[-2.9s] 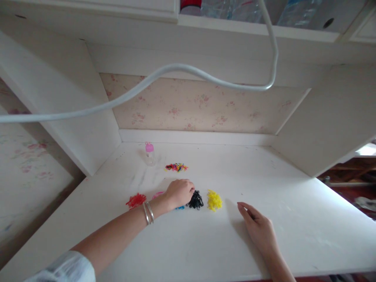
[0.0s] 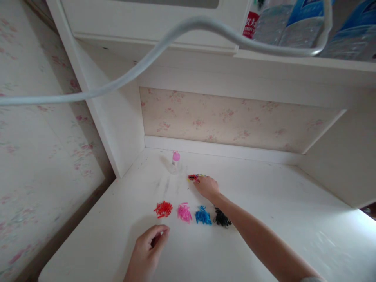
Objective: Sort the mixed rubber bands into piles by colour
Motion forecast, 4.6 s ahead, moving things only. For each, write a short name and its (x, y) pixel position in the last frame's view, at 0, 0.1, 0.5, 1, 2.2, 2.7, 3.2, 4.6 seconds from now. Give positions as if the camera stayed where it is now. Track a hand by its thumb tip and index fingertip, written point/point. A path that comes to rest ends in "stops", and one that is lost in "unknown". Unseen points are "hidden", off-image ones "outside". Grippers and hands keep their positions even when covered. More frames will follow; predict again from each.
left hand: (169, 231)/(170, 232) (169, 231)/(170, 232) (169, 233)/(171, 236) (170, 234)/(173, 235) (176, 231)/(177, 231) (191, 183)/(191, 181) (191, 182)/(189, 178) (196, 178)/(194, 180)
right hand: (197, 181)/(199, 184) (197, 180)/(198, 183) (199, 179)/(199, 182) (203, 182)/(202, 186) (239, 220)/(234, 221) (259, 242)/(254, 237) stops

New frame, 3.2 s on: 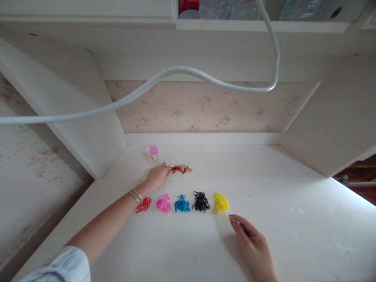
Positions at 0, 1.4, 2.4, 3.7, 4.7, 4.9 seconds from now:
black rubber band: hidden (172, 169) (201, 188) hidden hidden hidden
yellow rubber band: hidden hidden hidden (183, 172) (222, 191) hidden
blue rubber band: hidden hidden hidden (182, 173) (187, 180) (187, 180)
left hand: (170, 175)/(169, 170) (173, 170)/(172, 171) (203, 187)/(202, 191) (149, 232)/(151, 244) (153, 235)/(156, 242) (157, 234)/(159, 242)
right hand: (232, 221)/(228, 217) (230, 222)/(226, 217) (232, 222)/(226, 219) (185, 173)/(186, 175) (224, 191)/(221, 193) (227, 193)/(225, 199)

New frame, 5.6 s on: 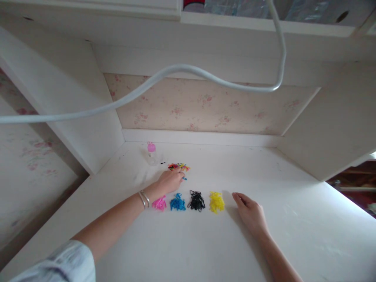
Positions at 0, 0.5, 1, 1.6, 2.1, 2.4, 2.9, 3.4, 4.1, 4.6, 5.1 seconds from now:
blue rubber band: (184, 179) (180, 184) (176, 194) hidden hidden hidden hidden hidden hidden hidden hidden
yellow rubber band: hidden hidden hidden hidden hidden hidden (183, 167) (184, 168) (186, 168) (179, 170) (163, 183)
pink rubber band: hidden hidden hidden hidden hidden hidden hidden hidden (187, 168) (180, 169) (165, 182)
left hand: (183, 179)/(184, 180) (177, 184)/(177, 186) (173, 194)/(171, 202) (131, 219)/(135, 220) (128, 224)/(132, 224) (127, 224)/(132, 224) (127, 224)/(132, 224) (127, 224)/(134, 223) (128, 224)/(134, 223) (143, 210)/(148, 211) (163, 186)/(168, 185)
right hand: (235, 194)/(232, 195) (233, 195)/(231, 196) (233, 196)/(230, 197) (226, 189)/(224, 191) (183, 170)/(182, 171) (179, 168)/(178, 168) (184, 165)/(183, 167) (186, 167)/(185, 167) (187, 166)/(187, 168) (180, 168)/(181, 172) (167, 179)/(168, 185)

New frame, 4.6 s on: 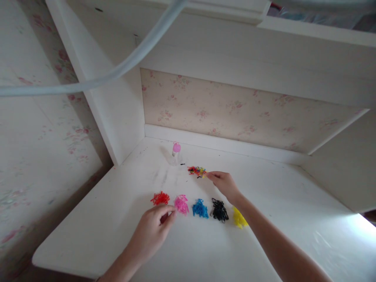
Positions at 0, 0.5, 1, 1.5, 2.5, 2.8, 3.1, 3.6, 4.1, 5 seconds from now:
yellow rubber band: (205, 175) (197, 188) (184, 200) (172, 219) (240, 206) (244, 203) hidden hidden hidden hidden
pink rubber band: (206, 175) (199, 187) (200, 189) (185, 193) hidden hidden hidden hidden hidden hidden
black rubber band: (199, 177) (199, 177) (199, 177) (199, 177) (199, 177) (199, 177) (199, 177) (199, 177) (200, 177) (206, 183)
left hand: (176, 212)/(179, 214) (199, 192)/(200, 191) (185, 202)/(186, 212) (172, 225)/(173, 232) (241, 205)/(237, 208) (246, 204)/(241, 201) (228, 195)/(235, 196) (166, 221)/(166, 221) (158, 224)/(159, 224) (163, 225)/(165, 226)
right hand: (208, 174)/(206, 177) (203, 185)/(201, 191) (202, 188)/(199, 195) (190, 191)/(187, 195) (272, 241)/(264, 234) (271, 242)/(262, 236) (270, 242)/(262, 235) (252, 221)/(244, 221) (203, 182)/(202, 182) (211, 183)/(208, 186)

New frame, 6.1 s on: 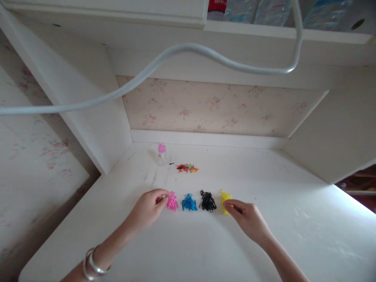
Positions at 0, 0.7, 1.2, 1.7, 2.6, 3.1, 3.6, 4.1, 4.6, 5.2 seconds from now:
red rubber band: hidden (179, 170) (153, 191) hidden hidden hidden hidden hidden hidden hidden
pinkish-red rubber band: hidden hidden hidden hidden (185, 163) (179, 165) (157, 188) stops
left hand: (167, 198)/(171, 197) (180, 173)/(179, 169) (152, 190)/(154, 192) (139, 192)/(143, 193) (119, 231)/(123, 227) (122, 229)/(125, 226) (122, 230)/(126, 224) (125, 225)/(129, 221) (172, 177)/(173, 179) (179, 169)/(178, 165)
right hand: (226, 205)/(223, 210) (230, 218)/(226, 220) (228, 218)/(225, 216) (209, 184)/(208, 186) (183, 165)/(183, 165) (178, 166)/(178, 166) (157, 188)/(154, 192) (181, 193)/(176, 198) (225, 227)/(220, 223) (224, 227)/(218, 225)

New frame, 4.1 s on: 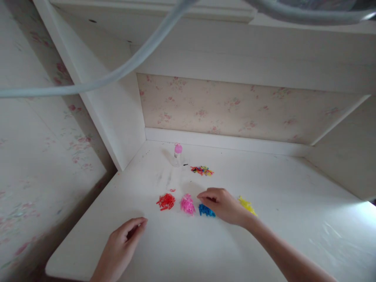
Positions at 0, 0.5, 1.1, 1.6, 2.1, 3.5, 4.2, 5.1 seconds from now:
red rubber band: hidden hidden hidden (191, 168) (192, 166) (170, 194) hidden hidden
left hand: (146, 225)/(148, 222) (190, 179)/(191, 181) (195, 170)/(193, 167) (191, 170)/(190, 166) (192, 170)/(191, 166) (167, 192)/(166, 197) (142, 226)/(143, 220) (146, 225)/(147, 220)
right hand: (203, 197)/(197, 202) (250, 239)/(243, 233) (251, 239)/(241, 236) (249, 239)/(241, 235) (249, 238)/(241, 236) (245, 237)/(238, 232) (216, 174)/(214, 175) (217, 172)/(215, 174)

